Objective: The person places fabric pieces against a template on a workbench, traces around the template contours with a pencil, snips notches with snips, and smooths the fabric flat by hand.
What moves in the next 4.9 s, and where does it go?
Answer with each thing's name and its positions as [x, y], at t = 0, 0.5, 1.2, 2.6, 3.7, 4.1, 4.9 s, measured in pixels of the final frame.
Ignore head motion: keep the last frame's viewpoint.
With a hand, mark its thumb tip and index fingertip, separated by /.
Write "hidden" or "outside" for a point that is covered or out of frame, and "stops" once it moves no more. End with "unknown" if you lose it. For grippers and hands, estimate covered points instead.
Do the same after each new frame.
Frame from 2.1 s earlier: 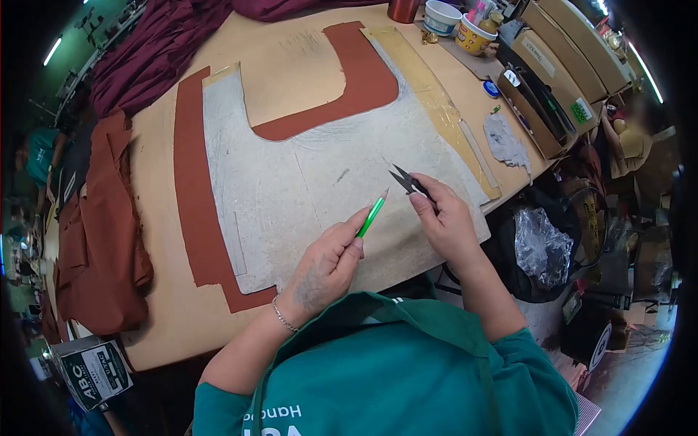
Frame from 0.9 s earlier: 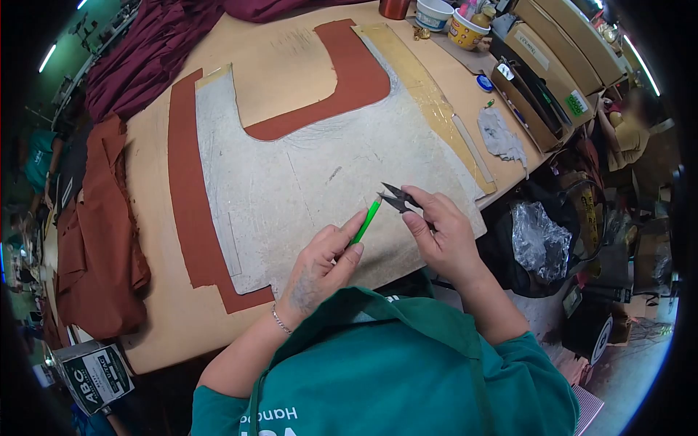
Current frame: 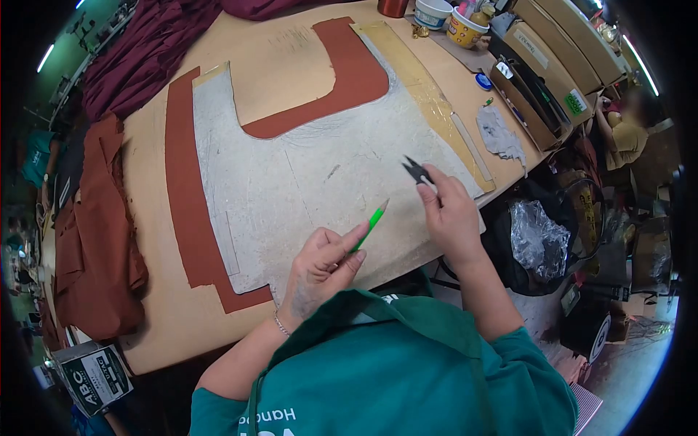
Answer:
green pencil: [369, 226] [357, 226] [359, 232] [319, 227] [471, 149] [468, 147] [452, 124]
black thread snips: [420, 174] [390, 201] [404, 181] [499, 123] [500, 137] stops
gray U-shaped template: [333, 187] [333, 187] [333, 187] [333, 187] [352, 181] [349, 183] [367, 170]
rust-brown fabric piece: [316, 109] [316, 109] [316, 109] [316, 109] [214, 191] [141, 343] outside
left hand: [358, 256]/[363, 223] [355, 251]/[354, 222] [348, 252]/[354, 228] [320, 235]/[326, 216] [200, 235]/[185, 235] [73, 396]/[65, 383] outside
right hand: [420, 189]/[429, 166] [397, 218]/[400, 190] [407, 197]/[410, 175] [499, 128]/[511, 125] [462, 140]/[466, 135] [461, 139]/[466, 134] [444, 116]/[449, 112]

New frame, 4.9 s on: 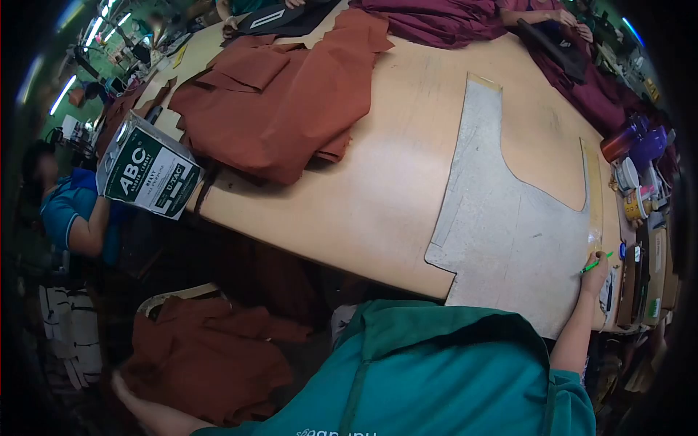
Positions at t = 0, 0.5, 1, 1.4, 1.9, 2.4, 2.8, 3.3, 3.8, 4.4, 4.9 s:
green pencil: [594, 263] [596, 263] [595, 263] [595, 263] [594, 264] [594, 261] [428, 125] [282, 56] outside [660, 238] [613, 285]
gray U-shaped template: [523, 245] [528, 248] [523, 247] [517, 241] [515, 243] [517, 247] [509, 262] stops
rust-brown fabric piece: [196, 365] [191, 347] [171, 330] stops
rust-brown fabric piece: [289, 109] [289, 109] [289, 109] [275, 109] [266, 87] [223, 95] [266, 103] [243, 111] [256, 43] [516, 159] [516, 180]
left hand: [108, 365]/[112, 365] [99, 384]/[100, 380] [94, 356]/[91, 357] [376, 112]/[355, 97] [278, 69]/[280, 72] [126, 69]/[130, 67] [209, 62]/[214, 61] [305, 133]/[310, 119] [269, 104]/[265, 113] [207, 103]/[186, 101] [439, 138]/[417, 116]
right hand: [594, 254]/[598, 254] [595, 252]/[598, 255] [594, 253]/[597, 254] [594, 253]/[597, 254] [594, 254]/[597, 253] [596, 253]/[599, 252] [397, 122]/[407, 94] [274, 47]/[269, 36] outside [657, 217]/[648, 207] [610, 269]/[614, 272]

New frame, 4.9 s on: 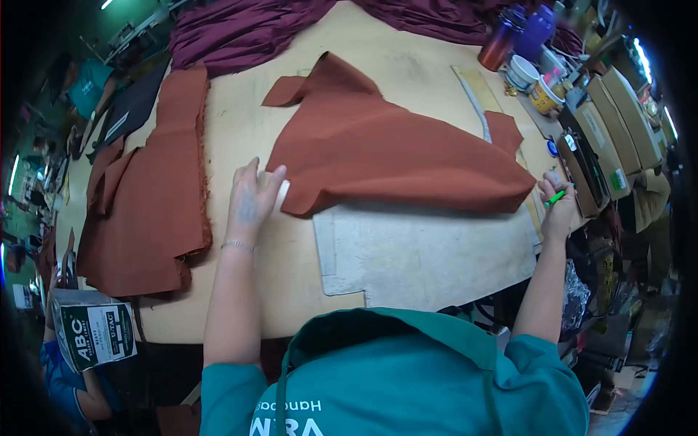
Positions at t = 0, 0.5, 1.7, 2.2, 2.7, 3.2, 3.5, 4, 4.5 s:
green pencil: [557, 196] [525, 217] [578, 101] [566, 14] [526, 185] [516, 211] [482, 208] [521, 219] [515, 222]
rust-brown fabric piece: [393, 153] [362, 171] [380, 116] outside [366, 165] [362, 172] [362, 169] [369, 205] [371, 203]
left hand: [279, 173]/[252, 161] [282, 151]/[280, 143] [213, 90]/[234, 83] outside [299, 217]/[303, 218] [272, 229]/[264, 232] [274, 209]/[250, 197] [317, 249]/[296, 217] [351, 249]/[328, 214]
right hand: [545, 182]/[552, 183] [511, 209]/[523, 207] [552, 77]/[563, 81] outside [506, 169]/[515, 175] [499, 206]/[517, 196] [464, 216]/[481, 195] [504, 216]/[519, 206] [502, 222]/[513, 219]

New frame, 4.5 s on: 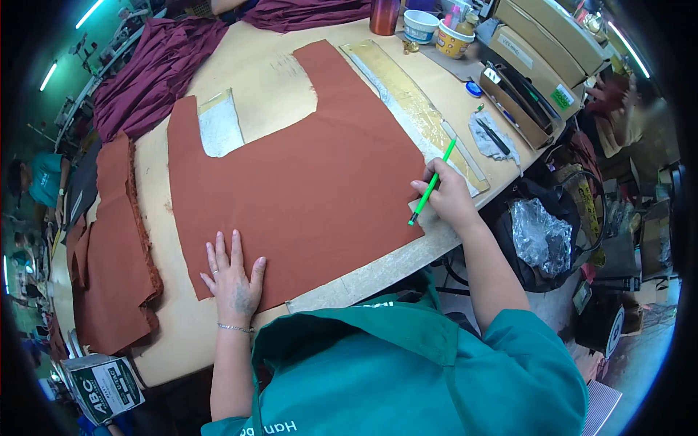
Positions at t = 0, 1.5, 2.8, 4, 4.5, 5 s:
green pencil: [433, 182] [488, 81] [546, 59] [621, 110] [641, 100] [650, 110]
gray U-shaped template: [365, 280] [440, 138] outside [481, 59] [498, 57] [507, 62]
rust-brown fabric piece: [305, 207] [287, 204] [296, 186] [305, 198] [307, 192] [306, 193]
left hand: [263, 261]/[235, 235] [270, 268]/[230, 236] [397, 188]/[380, 148] [394, 230]/[394, 219] [439, 210]/[432, 173] [379, 249]/[371, 237]
right hand: [416, 186]/[429, 179] [463, 83]/[462, 81] [535, 33]/[541, 41] [611, 78]/[613, 72] [626, 72]/[627, 68] [635, 81]/[634, 72]

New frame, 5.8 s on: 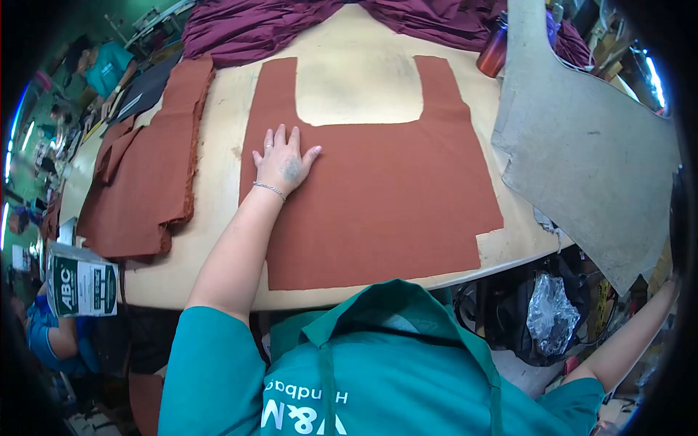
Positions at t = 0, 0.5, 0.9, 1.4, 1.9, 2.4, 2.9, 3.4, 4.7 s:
green pencil: hidden hidden hidden hidden hidden [552, 202] [481, 167] [480, 164] [522, 195]
gray U-shaped template: [594, 163] [590, 159] [595, 165] [602, 170] [596, 164] [384, 187] [350, 187] stops
left hand: [321, 149]/[299, 128] [465, 128]/[464, 112] [460, 117]/[450, 89] unknown

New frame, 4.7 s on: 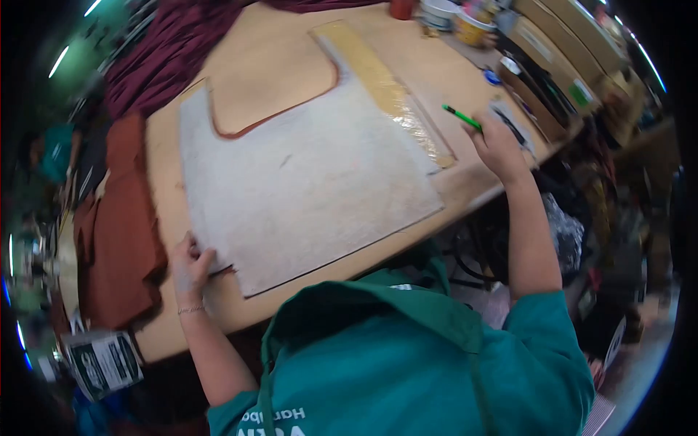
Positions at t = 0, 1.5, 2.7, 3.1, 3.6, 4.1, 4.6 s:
green pencil: [469, 121] [451, 147] [448, 147] [449, 147] [451, 147] [425, 110] [423, 120]
gray U-shaped template: [300, 177] [299, 176] [279, 183] [279, 184] [281, 184] [288, 179] [295, 174]
left hand: [210, 251]/[195, 231] [210, 275]/[201, 258] [209, 278]/[199, 261] [209, 276]/[200, 261] [209, 276]/[199, 262] [211, 244]/[198, 234] [209, 244]/[196, 226]
right hand: [468, 132]/[475, 127] [445, 172]/[439, 139] [449, 173]/[440, 139] [451, 174]/[441, 140] [452, 175]/[443, 140] [418, 130]/[433, 121] [412, 123]/[427, 121]

